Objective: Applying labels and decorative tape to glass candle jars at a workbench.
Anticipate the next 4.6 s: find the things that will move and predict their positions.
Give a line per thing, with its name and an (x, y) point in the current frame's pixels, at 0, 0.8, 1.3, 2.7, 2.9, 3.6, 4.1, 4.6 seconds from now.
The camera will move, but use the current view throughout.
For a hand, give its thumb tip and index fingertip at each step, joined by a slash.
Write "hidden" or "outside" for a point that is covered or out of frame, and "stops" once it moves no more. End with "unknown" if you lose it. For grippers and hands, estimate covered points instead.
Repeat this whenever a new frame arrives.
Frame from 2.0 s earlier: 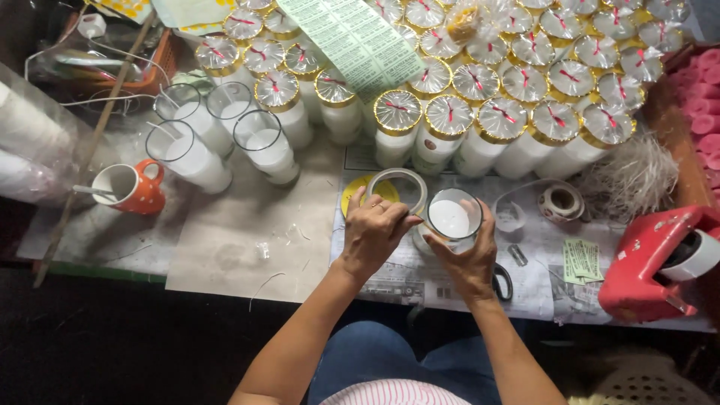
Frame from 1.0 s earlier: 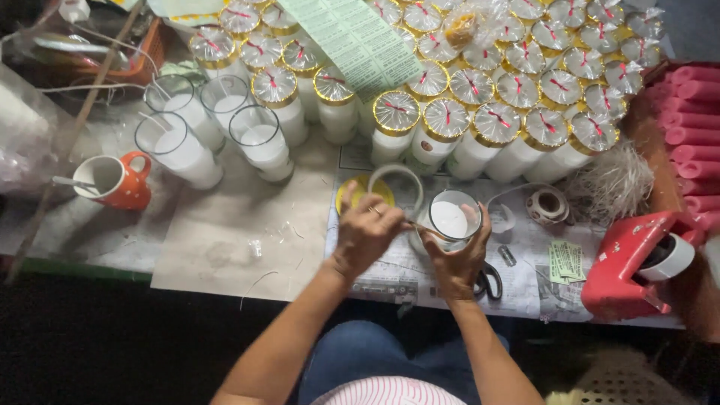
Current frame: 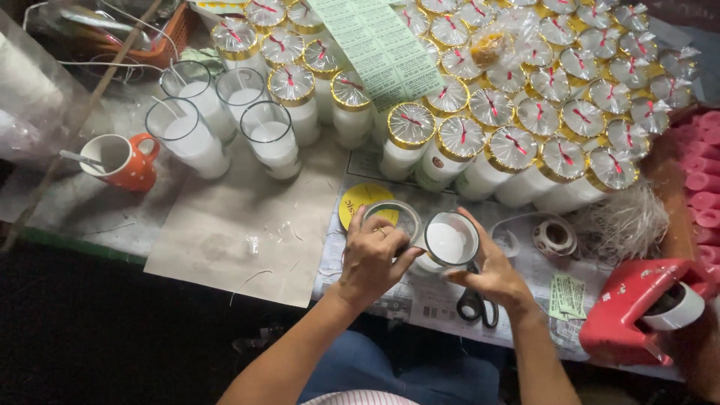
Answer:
roll of gold tape: (390, 224) (399, 193) (396, 211) (411, 195) (401, 202) (398, 226) (401, 184) (420, 188)
left hand: (423, 250)/(405, 248) (411, 225)/(398, 216) (423, 244)/(406, 239) (422, 222)/(415, 211) (420, 235)/(409, 226) (430, 255)/(419, 250) (406, 212)/(402, 207) (427, 219)/(418, 208)
right hand: (442, 282)/(458, 210) (420, 263)/(476, 226) (438, 278)/(456, 212) (422, 276)/(462, 216) (437, 281)/(453, 211) (421, 253)/(487, 234) (427, 273)/(472, 222) (429, 269)/(487, 233)

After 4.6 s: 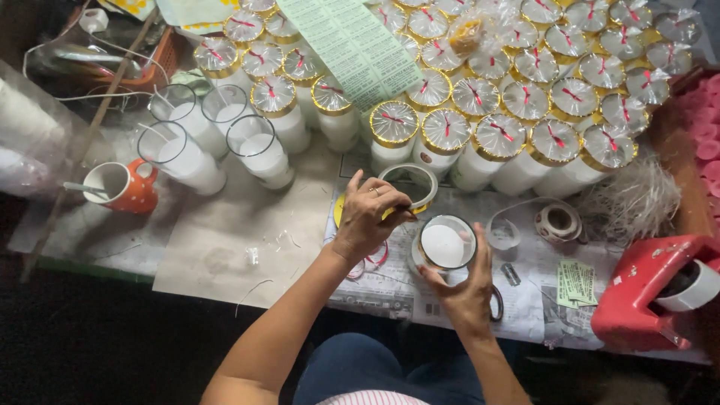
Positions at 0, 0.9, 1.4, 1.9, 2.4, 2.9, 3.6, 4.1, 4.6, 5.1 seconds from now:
glass jar with white candle: (444, 246) (439, 231) (441, 235) (436, 236) (436, 236) (437, 232) (428, 240) (431, 236) (442, 231) (440, 233)
roll of gold tape: (406, 187) (383, 213) (366, 176) (407, 187) (389, 201) (379, 224) (396, 178) (393, 192) (387, 216) (371, 190)
left hand: (416, 217)/(407, 208) (411, 240)/(398, 233) (376, 209)/(369, 200) (413, 212)/(406, 202) (408, 230)/(399, 221) (413, 247)/(401, 244) (401, 207)/(395, 198) (403, 220)/(398, 211) (417, 243)/(406, 240) (386, 224)/(376, 219)
right hand: (424, 268)/(479, 227) (402, 259)/(473, 224) (410, 251)/(465, 215) (424, 272)/(446, 206) (422, 278)/(462, 219) (407, 251)/(468, 213) (410, 264)/(444, 209) (435, 270)/(450, 196) (423, 267)/(460, 203) (418, 252)/(463, 205)

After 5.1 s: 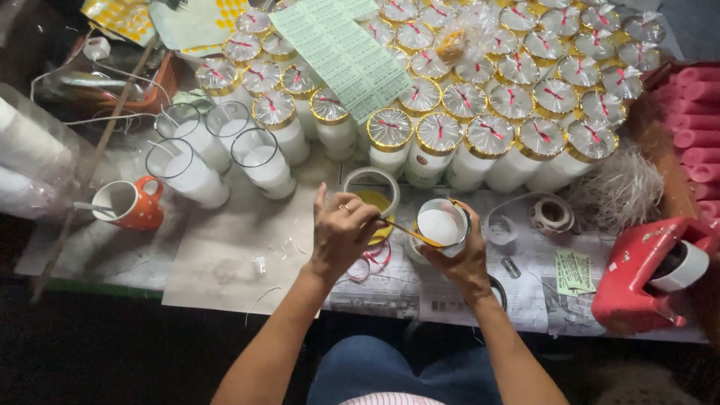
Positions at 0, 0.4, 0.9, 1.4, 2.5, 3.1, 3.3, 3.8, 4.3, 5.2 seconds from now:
roll of gold tape: (370, 192) (397, 181) (395, 189) (394, 194) (402, 182) (302, 223) (303, 230) stops
black scissors: (496, 291) (496, 291) (475, 276) (496, 276) (440, 207) (484, 245) (469, 258) (471, 264) stops
left hand: (386, 222)/(377, 218) (409, 207)/(403, 199) (412, 209)/(404, 204) (408, 214)/(401, 210) (406, 208)/(406, 211) (328, 245)/(323, 220) (423, 270)/(404, 202) (449, 261)/(416, 196) (409, 263)/(374, 205) (417, 259)/(413, 239)
right hand: (418, 248)/(457, 200) (419, 252)/(454, 202) (481, 296)/(490, 281) (503, 288)/(510, 274) (435, 203)/(450, 186) (488, 263)/(491, 249) (467, 268)/(474, 243) (663, 293)/(657, 301) (656, 332)/(659, 334) (471, 244)/(462, 260)

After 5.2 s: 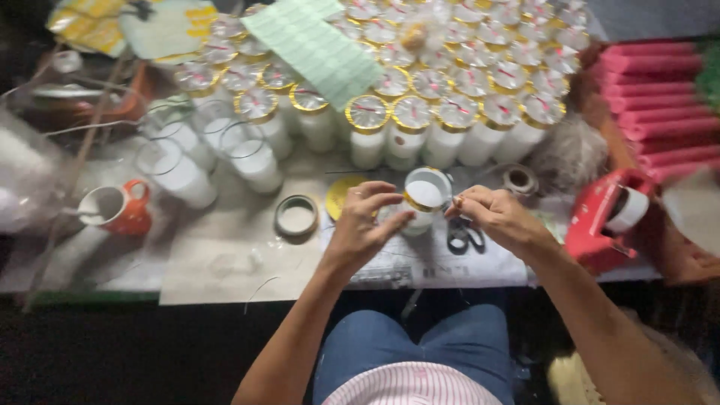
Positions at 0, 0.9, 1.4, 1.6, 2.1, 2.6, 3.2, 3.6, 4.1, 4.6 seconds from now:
left hand: (409, 216)/(404, 200) (428, 205)/(424, 209) (412, 205)/(407, 204) (410, 206)/(405, 203) (410, 199)/(405, 194) (405, 186)/(400, 185) (419, 201)/(421, 206) (428, 211)/(416, 205) (440, 213)/(424, 187) (395, 212)/(386, 195)
right hand: (455, 200)/(448, 217) (478, 221)/(444, 210) (458, 211)/(460, 211) (456, 210)/(458, 211) (450, 204)/(454, 201) (451, 195)/(454, 192) (429, 205)/(428, 205) (458, 203)/(459, 176) (629, 231)/(627, 241) (621, 269)/(622, 271)

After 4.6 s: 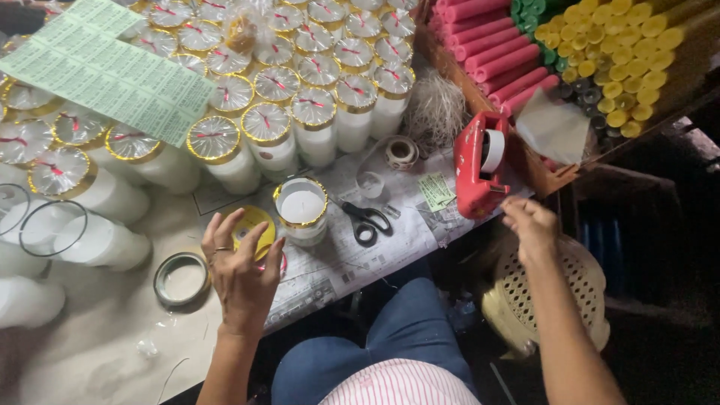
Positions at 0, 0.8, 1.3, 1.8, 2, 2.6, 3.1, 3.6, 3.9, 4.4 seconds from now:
left hand: (281, 240)/(264, 226) (337, 225)/(278, 189) (300, 249)/(286, 235) (303, 250)/(304, 251) (304, 250)/(305, 253) (285, 235)/(280, 233) (289, 219)/(283, 216) (282, 210)/(276, 208) (290, 229)/(291, 226) (318, 224)/(312, 219)
right hand: (506, 205)/(507, 206) (380, 222)/(380, 234) (314, 229)/(326, 241) (387, 224)/(356, 220) (367, 249)/(342, 220) (333, 226)/(334, 223) (326, 216)/(332, 210) (338, 204)/(338, 197) (329, 225)/(322, 220) (325, 223)/(315, 208)

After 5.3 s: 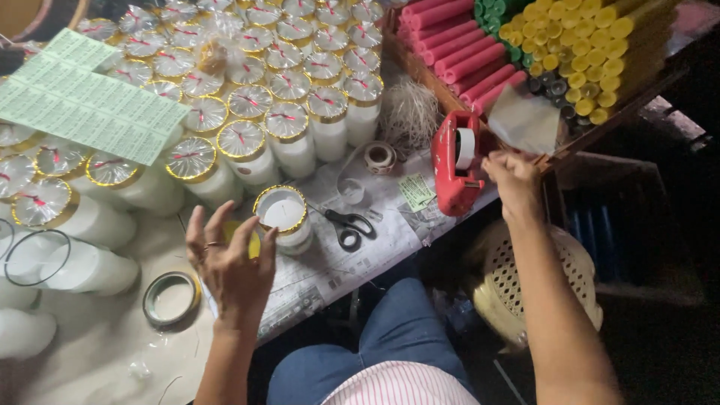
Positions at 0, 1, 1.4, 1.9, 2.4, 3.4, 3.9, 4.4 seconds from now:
left hand: (272, 229)/(256, 223) (321, 234)/(251, 205) (260, 257)/(263, 245) (276, 255)/(275, 259) (264, 253)/(259, 253) (267, 228)/(260, 224) (254, 225)/(250, 223) (278, 233)/(283, 233)
right hand: (481, 161)/(484, 163) (389, 233)/(383, 239) (301, 244)/(308, 254) (352, 230)/(321, 228) (319, 238)/(322, 238) (312, 219)/(316, 215) (320, 214)/(319, 211) (288, 233)/(283, 230)

